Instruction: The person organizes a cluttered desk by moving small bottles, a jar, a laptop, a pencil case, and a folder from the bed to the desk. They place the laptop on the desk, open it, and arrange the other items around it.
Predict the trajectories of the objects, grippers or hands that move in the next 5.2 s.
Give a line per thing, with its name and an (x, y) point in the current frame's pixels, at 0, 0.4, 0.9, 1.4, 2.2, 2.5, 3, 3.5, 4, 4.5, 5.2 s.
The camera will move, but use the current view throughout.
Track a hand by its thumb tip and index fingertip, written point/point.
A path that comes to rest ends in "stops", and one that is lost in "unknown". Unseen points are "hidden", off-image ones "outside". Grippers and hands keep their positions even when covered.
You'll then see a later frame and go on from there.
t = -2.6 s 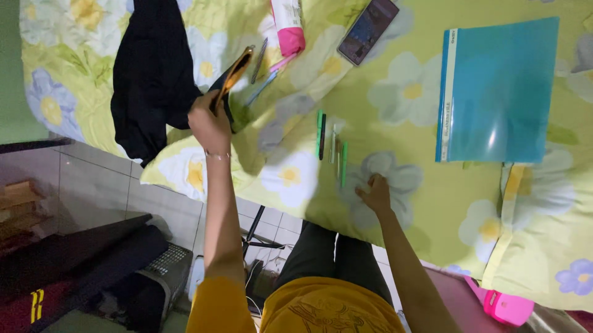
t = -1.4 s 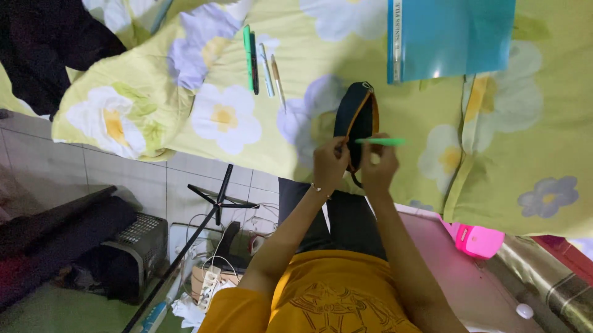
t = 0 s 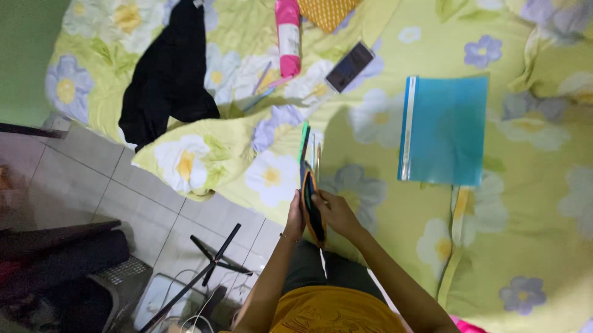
dark pencil case with orange zipper: (312, 205) (303, 193) (286, 194) (303, 165) (290, 171) (278, 184) (253, 164) (254, 167) (263, 173) (283, 189) (326, 201)
beige and white pen: (319, 159) (319, 159) (325, 149) (308, 183) hidden hidden hidden hidden hidden hidden hidden
bright green marker: (303, 141) (303, 141) (303, 141) (303, 141) (303, 141) (303, 141) (303, 141) (303, 141) (303, 141) (303, 141) (369, 173)
black pen: (307, 145) (307, 145) (307, 145) (307, 145) (307, 145) (307, 145) (307, 145) (307, 145) (307, 145) (307, 145) (379, 175)
light blue pen: (258, 99) (258, 99) (258, 99) (258, 99) (258, 99) (258, 99) (258, 99) (264, 102) (329, 117) (316, 130) (371, 161)
lavender pen: (262, 78) (262, 78) (262, 78) (262, 78) (262, 78) (262, 78) (262, 78) hidden hidden hidden (391, 185)
pink pen: (280, 81) (280, 81) (280, 81) (280, 81) (280, 81) (280, 81) (287, 86) (295, 90) hidden hidden hidden
left hand: (296, 189)/(313, 187) (278, 184)/(292, 177) (269, 177)/(294, 179) (277, 159)/(301, 154) (267, 168)/(292, 161) (256, 168)/(275, 165) (231, 153)/(250, 151) (232, 155)/(249, 154) (244, 157)/(261, 158) (265, 172)/(283, 174) (312, 187)/(329, 188)
right hand: (316, 197)/(313, 193) (313, 151)/(321, 154) (328, 143)/(336, 140) (302, 186)/(310, 174) (280, 178)/(280, 167) (273, 110)/(270, 98) (268, 95)/(252, 72) (273, 104)/(268, 95) (324, 124)/(329, 131) (306, 147)/(321, 143) (364, 193)/(377, 191)

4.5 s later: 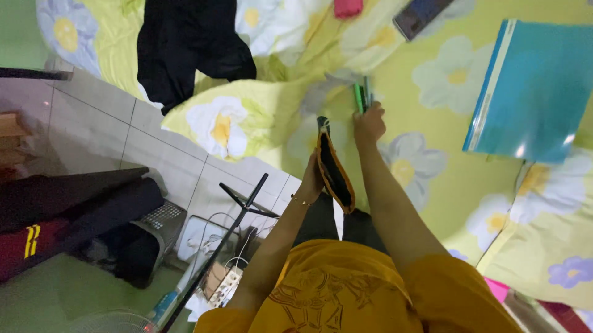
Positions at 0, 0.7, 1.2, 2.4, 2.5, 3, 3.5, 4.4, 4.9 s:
dark pencil case with orange zipper: (334, 168) (384, 186) (413, 193) (410, 191) (412, 191) (422, 183) (391, 170) (402, 173) (391, 183)
bright green marker: (359, 99) (431, 150) (500, 189) (446, 247) (411, 199) hidden hidden hidden hidden
black pen: (363, 100) (439, 151) (443, 166) (443, 166) (443, 166) (443, 166) (443, 166) (443, 166) (436, 155)
light blue pen: (368, 93) (431, 133) (444, 144) stops
pink pen: hidden hidden (447, 212) (447, 212) (445, 210) (434, 205) (425, 200) (457, 191) (395, 188)
left hand: (314, 151)/(332, 150) (370, 172)/(387, 171) (398, 177)/(411, 170) (392, 182)/(416, 182) (397, 180)/(416, 176) (416, 186)/(420, 172) (389, 174)/(392, 171) (396, 169)/(401, 170) (384, 177)/(389, 179)
right hand: (355, 114)/(373, 108) (418, 168)/(433, 168) (474, 185)/(474, 186) (430, 248)/(454, 228) (450, 250)/(494, 246) (441, 206)/(446, 195) (430, 181)/(435, 184) (451, 194)/(455, 187) (421, 170)/(429, 164)

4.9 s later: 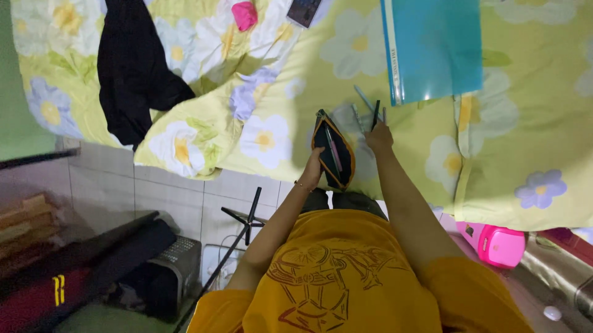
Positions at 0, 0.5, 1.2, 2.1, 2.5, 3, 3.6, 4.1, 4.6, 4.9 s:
dark pencil case with orange zipper: (333, 151) (330, 146) (326, 144) (329, 146) (339, 161) (338, 139) (349, 141) (378, 164) (383, 250) (370, 304)
black pen: (375, 116) (365, 130) hidden hidden hidden hidden hidden hidden hidden hidden
white and mint pen: (358, 118) (358, 118) (358, 118) (358, 118) (363, 123) (372, 131) (348, 149) hidden hidden hidden
light blue pen: (365, 100) (365, 100) (365, 100) (365, 100) (368, 108) (375, 126) (356, 154) hidden hidden hidden
lavender pen: (385, 117) (385, 117) (383, 116) (329, 143) hidden hidden hidden hidden hidden hidden
left hand: (322, 147)/(332, 148) (317, 144)/(326, 141) (312, 143)/(320, 142) (315, 144)/(324, 144) (325, 160)/(334, 161) (323, 138)/(331, 134) (333, 137)/(344, 134) (356, 165)/(354, 141) (374, 221)/(379, 216) (369, 291)/(372, 288)
right hand: (365, 133)/(372, 126) (342, 134)/(349, 130) (379, 123)/(385, 124) (364, 114)/(373, 99) (350, 130)/(353, 121) (363, 135)/(366, 130) (352, 171)/(370, 152) (395, 208)/(396, 201) (409, 299)/(412, 295) (372, 327)/(384, 328)

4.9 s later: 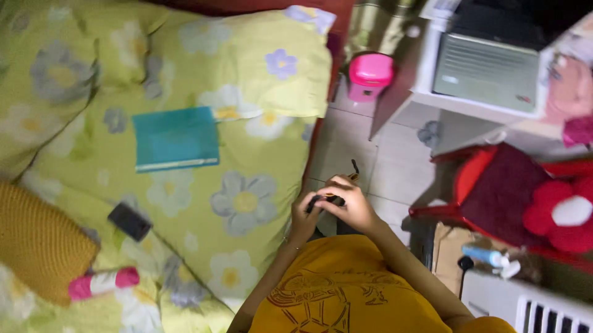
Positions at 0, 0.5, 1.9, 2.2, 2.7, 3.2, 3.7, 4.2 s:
dark pencil case with orange zipper: (326, 200) (407, 189) outside outside (577, 81) (583, 76) stops
left hand: (321, 200)/(321, 196) (410, 191)/(408, 186) outside outside (565, 99)/(578, 87) (556, 90)/(563, 85) (417, 116)/(433, 112) (366, 212)/(367, 198)
right hand: (318, 204)/(320, 194) (412, 186)/(415, 172) outside outside (574, 109)/(583, 104) (589, 66)/(582, 78) (446, 131)/(437, 127) (389, 213)/(386, 216)

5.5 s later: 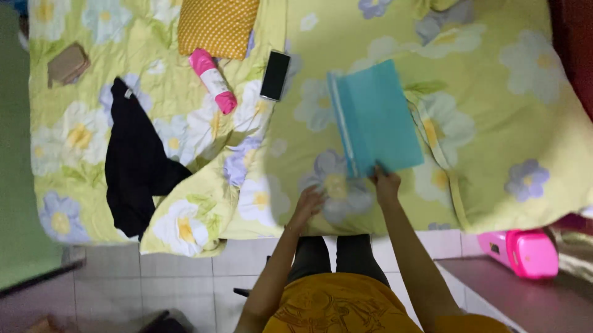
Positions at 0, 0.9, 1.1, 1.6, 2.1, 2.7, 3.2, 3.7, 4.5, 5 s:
blue plastic folder: (375, 118) (433, 276) (441, 328) outside outside outside outside outside outside outside
left hand: (319, 194)/(318, 187) (414, 258)/(419, 250) (439, 315)/(445, 302) outside outside outside outside outside outside outside
right hand: (376, 165)/(375, 161) outside/(429, 326) outside outside outside outside outside outside outside outside

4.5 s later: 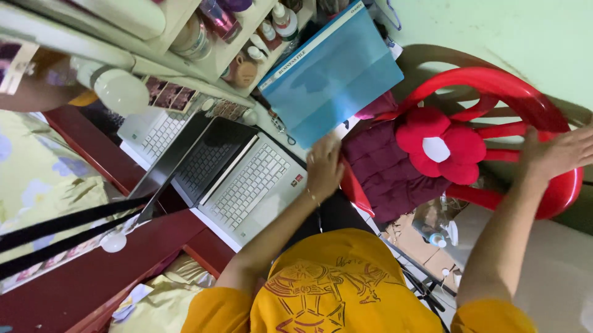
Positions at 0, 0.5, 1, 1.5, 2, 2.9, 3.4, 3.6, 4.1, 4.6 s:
red plastic chair with cushions: (459, 148) (450, 152) (412, 185) (379, 213) (352, 241) (366, 271) (366, 272) (363, 264) (348, 254) (355, 262)
left hand: (342, 166)/(336, 140) (341, 241)/(342, 221) (311, 302)/(308, 287) (378, 315)/(371, 285) outside/(398, 315) outside outside outside outside outside
right hand: (530, 137)/(590, 124) (514, 147)/(554, 124) unknown

